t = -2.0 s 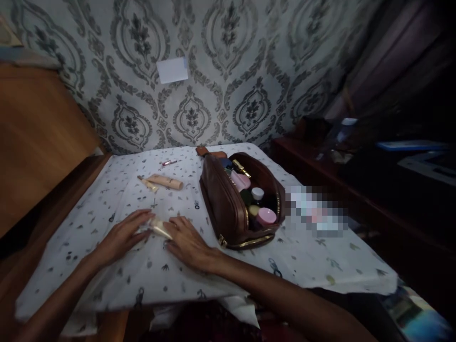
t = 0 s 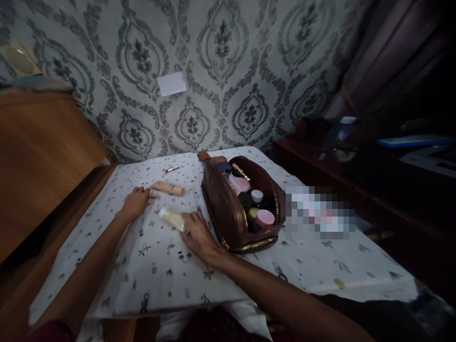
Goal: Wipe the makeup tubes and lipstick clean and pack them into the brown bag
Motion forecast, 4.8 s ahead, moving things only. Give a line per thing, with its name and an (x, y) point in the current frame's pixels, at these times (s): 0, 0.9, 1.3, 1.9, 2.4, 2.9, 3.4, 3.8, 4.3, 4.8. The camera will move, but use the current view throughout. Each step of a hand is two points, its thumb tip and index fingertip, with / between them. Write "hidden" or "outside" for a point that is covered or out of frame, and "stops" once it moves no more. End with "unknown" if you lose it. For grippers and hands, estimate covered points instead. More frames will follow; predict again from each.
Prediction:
white wipe: hidden hidden hidden (139, 224) (152, 243) (153, 245) (152, 244) (154, 243) (149, 244) (149, 244)
pale yellow tube with white cap: (174, 219) (190, 217) stops
slim beige tube with silver cap: (152, 196) (160, 242) (160, 246) (163, 229) (172, 232) (172, 232) (169, 235) (173, 229) stops
left hand: (147, 195)/(149, 195) (148, 236)/(153, 229) (152, 226)/(153, 232) (138, 213)/(143, 209) (155, 225)/(158, 230) (154, 223)/(160, 223) (155, 224)/(155, 235) (158, 229)/(161, 221) (152, 220)/(152, 233) (152, 222)/(150, 234)
right hand: (182, 232)/(179, 219) (166, 251)/(166, 246) (166, 257)/(169, 248) (169, 236)/(167, 238) (172, 236)/(172, 241) (174, 236)/(170, 234) (172, 241)/(170, 235) (174, 235)/(172, 232) stops

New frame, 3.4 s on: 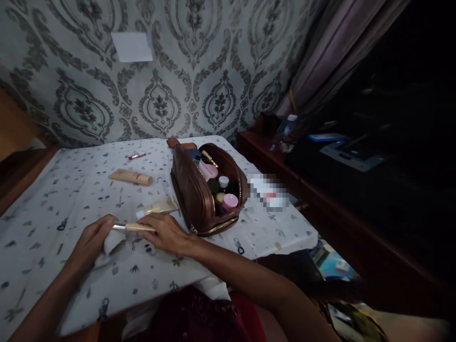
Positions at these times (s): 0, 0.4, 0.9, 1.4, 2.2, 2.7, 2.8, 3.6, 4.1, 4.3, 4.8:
white wipe: (113, 240) (115, 239) (108, 241) (108, 242) (107, 242) stops
left hand: (115, 218)/(116, 230) (119, 223)/(123, 214) (110, 214)/(112, 228) (110, 216)/(109, 230) (111, 216)/(110, 228) (110, 216)/(109, 228) (110, 217)/(111, 226) (111, 222)/(116, 218) stops
right hand: (138, 233)/(135, 228) (140, 227)/(137, 224) (141, 228)/(135, 224) (139, 227)/(134, 222) (142, 226)/(136, 216) (145, 227)/(143, 226) (145, 227)/(142, 226) (143, 223)/(137, 223) (142, 229)/(138, 220) (140, 226)/(137, 224) (141, 225)/(141, 229)

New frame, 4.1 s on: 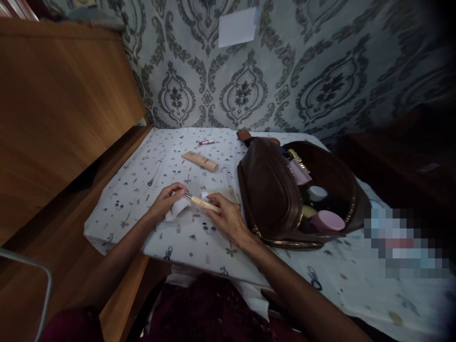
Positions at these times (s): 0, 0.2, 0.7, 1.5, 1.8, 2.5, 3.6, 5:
white wipe: (178, 207) (178, 208) (178, 208) (178, 208) (178, 209) (180, 199) (188, 225) hidden
slim beige tube with silver cap: (202, 202) (199, 201) (199, 201) (199, 203) (198, 204) (199, 198) (209, 205) (399, 192)
left hand: (186, 190)/(186, 193) (186, 192)/(188, 193) (186, 192)/(188, 192) (186, 192)/(187, 193) (186, 192)/(186, 194) (178, 175)/(182, 178) (197, 216)/(195, 209) (245, 195)/(230, 214)
right hand: (207, 209)/(205, 200) (207, 206)/(203, 203) (207, 205)/(205, 209) (205, 208)/(205, 212) (205, 207)/(206, 217) (205, 204)/(208, 222) (228, 191)/(224, 198) outside/(412, 197)

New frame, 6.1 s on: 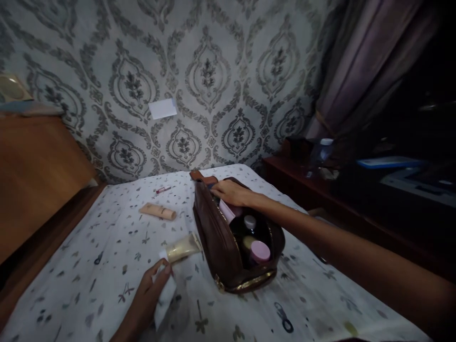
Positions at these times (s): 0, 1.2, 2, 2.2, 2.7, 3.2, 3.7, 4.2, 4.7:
white wipe: (165, 293) (151, 267) (144, 272) (146, 268) (142, 262) (139, 262) (134, 261) stops
pale yellow tube with white cap: (181, 249) (167, 253) (162, 260) (162, 259) (164, 250) (159, 257) (156, 255) (154, 256) (156, 250)
left hand: (171, 263)/(169, 279) (151, 254)/(161, 247) (150, 251)/(155, 249) (150, 247)/(153, 250) (141, 245)/(148, 239) (139, 239)/(142, 246) (129, 239)/(136, 246) (125, 241)/(135, 247) (125, 238)/(133, 231)
right hand: (210, 191)/(217, 202) (178, 258)/(169, 244) (164, 267)/(161, 256) (159, 268)/(161, 245) (175, 236)/(171, 250) (164, 270)/(157, 251) (157, 255)/(159, 259) (162, 261)/(166, 241) (161, 254)/(164, 250)

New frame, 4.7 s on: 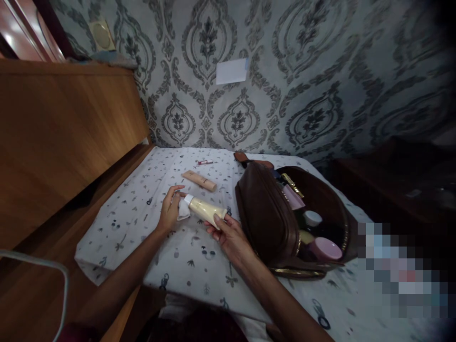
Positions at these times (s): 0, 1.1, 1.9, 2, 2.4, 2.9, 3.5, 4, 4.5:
white wipe: (183, 211) (185, 219) (182, 220) (182, 220) (179, 216) (180, 218) stops
left hand: (180, 192)/(184, 188) (191, 196)/(190, 203) (191, 196)/(185, 206) (192, 196)/(186, 207) (187, 190)/(186, 209) (190, 191)/(185, 209) (191, 196)/(188, 209) (192, 199)/(192, 200) (192, 199)/(192, 198)
right hand: (214, 214)/(211, 213) (217, 213)/(215, 207) (209, 222)/(213, 205) (210, 224)/(213, 205) (215, 224)/(211, 207) (212, 225)/(210, 207) (212, 225)/(209, 207) (210, 217)/(211, 214) (211, 216)/(213, 215)

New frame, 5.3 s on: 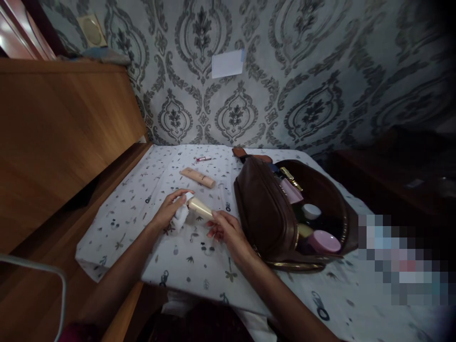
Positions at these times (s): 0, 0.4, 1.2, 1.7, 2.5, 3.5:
pale yellow tube with white cap: (199, 207) (200, 209) (209, 213) (210, 212) stops
left hand: (188, 195)/(193, 192) (189, 196)/(192, 196) (194, 204)/(195, 198) (192, 198)/(195, 199) (195, 203)/(196, 199) (195, 204)/(197, 199)
right hand: (211, 211)/(209, 220) (211, 212)/(209, 221) (213, 209)/(208, 214) (215, 206)/(208, 212) (218, 204)/(210, 212) (219, 204)/(211, 212)

